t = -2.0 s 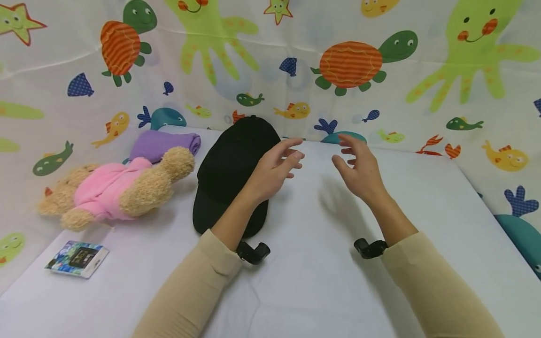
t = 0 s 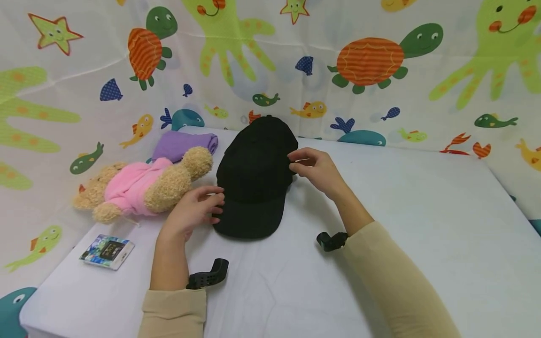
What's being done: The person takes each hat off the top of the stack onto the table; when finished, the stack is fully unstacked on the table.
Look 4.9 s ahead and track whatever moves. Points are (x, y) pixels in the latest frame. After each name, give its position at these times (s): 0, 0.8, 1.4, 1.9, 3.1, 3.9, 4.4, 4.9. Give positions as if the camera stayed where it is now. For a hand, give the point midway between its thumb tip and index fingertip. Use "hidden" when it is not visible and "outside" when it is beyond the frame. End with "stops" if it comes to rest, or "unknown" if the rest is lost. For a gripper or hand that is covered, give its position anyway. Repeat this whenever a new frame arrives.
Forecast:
plain black baseball cap: (254, 178) (251, 180) (253, 181) (253, 181) (267, 176) (285, 173) (314, 169) (328, 169)
left hand: (219, 192) (211, 196) (213, 203) (213, 203) (226, 194) (242, 190) (265, 183) (276, 182)
right hand: (286, 160) (280, 161) (282, 162) (283, 160) (300, 145) (321, 137) (344, 135) (363, 135)

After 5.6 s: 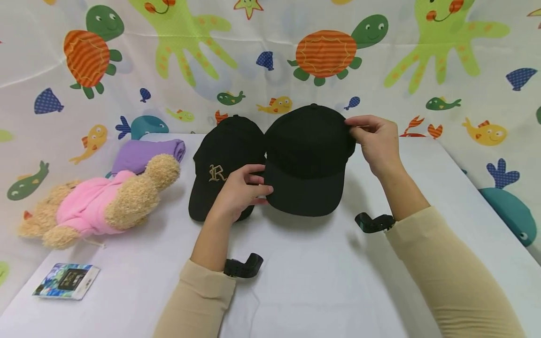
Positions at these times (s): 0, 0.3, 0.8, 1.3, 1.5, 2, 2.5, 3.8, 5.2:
plain black baseball cap: (308, 159) (315, 159) (329, 161) (339, 163) (346, 163) (362, 162) (371, 162) (397, 163) (406, 165)
left hand: (264, 178) (272, 180) (288, 183) (299, 184) (307, 184) (323, 183) (334, 184) (361, 179) (376, 177)
right hand: (346, 122) (352, 123) (364, 126) (375, 129) (380, 129) (396, 127) (406, 126) (434, 130) (443, 131)

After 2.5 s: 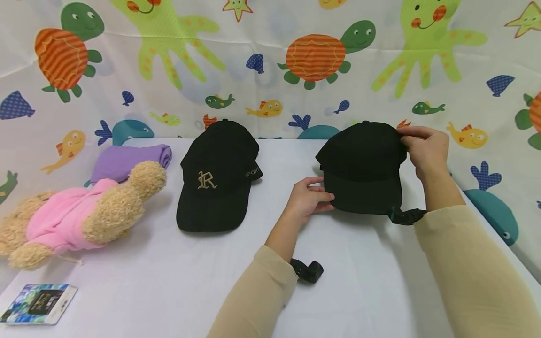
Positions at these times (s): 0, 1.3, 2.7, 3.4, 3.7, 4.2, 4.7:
plain black baseball cap: (362, 166) (387, 166) (395, 168) (393, 169) (394, 169) (396, 168) (396, 162)
left hand: (326, 188) (352, 183) (367, 180) (369, 184) (371, 186) (370, 187) (360, 188)
right hand: (395, 130) (421, 134) (429, 134) (420, 137) (408, 141) (401, 151) (406, 148)

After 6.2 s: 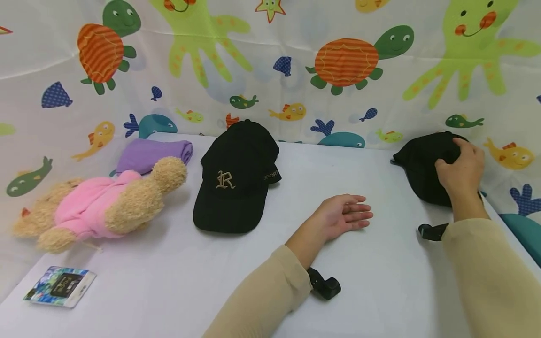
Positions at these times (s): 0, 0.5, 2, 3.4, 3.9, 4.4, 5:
left hand: (360, 200) (351, 202) (318, 201) (289, 214) (275, 213) (257, 208) (228, 209)
right hand: (448, 147) (429, 146) (362, 149) (309, 155) (294, 156) (282, 160) (276, 161)

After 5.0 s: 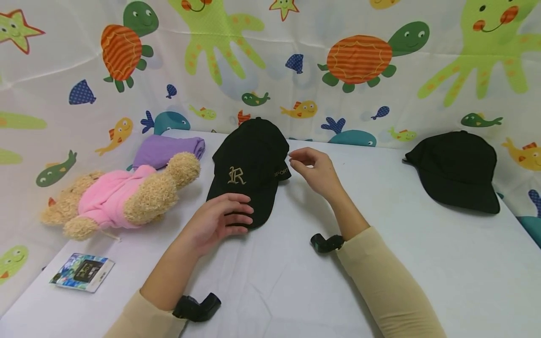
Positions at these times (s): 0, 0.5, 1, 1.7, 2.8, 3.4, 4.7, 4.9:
black cap with gold R: (249, 171) (249, 171) (249, 171) (249, 172) (250, 170) (250, 170) (256, 166) (258, 164)
left hand: (239, 204) (220, 202) (209, 204) (201, 204) (204, 207) (207, 207) (212, 199) (214, 198)
right hand: (286, 158) (280, 154) (277, 157) (280, 161) (279, 163) (281, 159) (291, 145) (295, 142)

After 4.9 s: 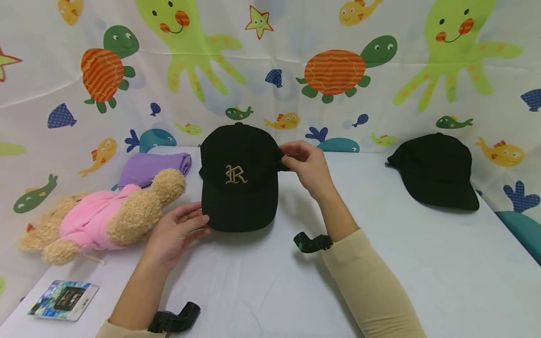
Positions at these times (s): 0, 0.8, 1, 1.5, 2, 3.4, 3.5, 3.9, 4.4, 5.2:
black cap with gold R: (241, 176) (248, 170) (251, 169) (262, 164) (270, 162) (304, 155) (305, 156) (310, 156) (325, 156) (340, 157)
left hand: (200, 211) (208, 208) (210, 206) (222, 202) (232, 199) (263, 190) (264, 190) (272, 189) (287, 188) (304, 187)
right hand: (277, 152) (287, 143) (290, 141) (301, 136) (311, 132) (343, 127) (344, 127) (350, 128) (364, 131) (375, 137)

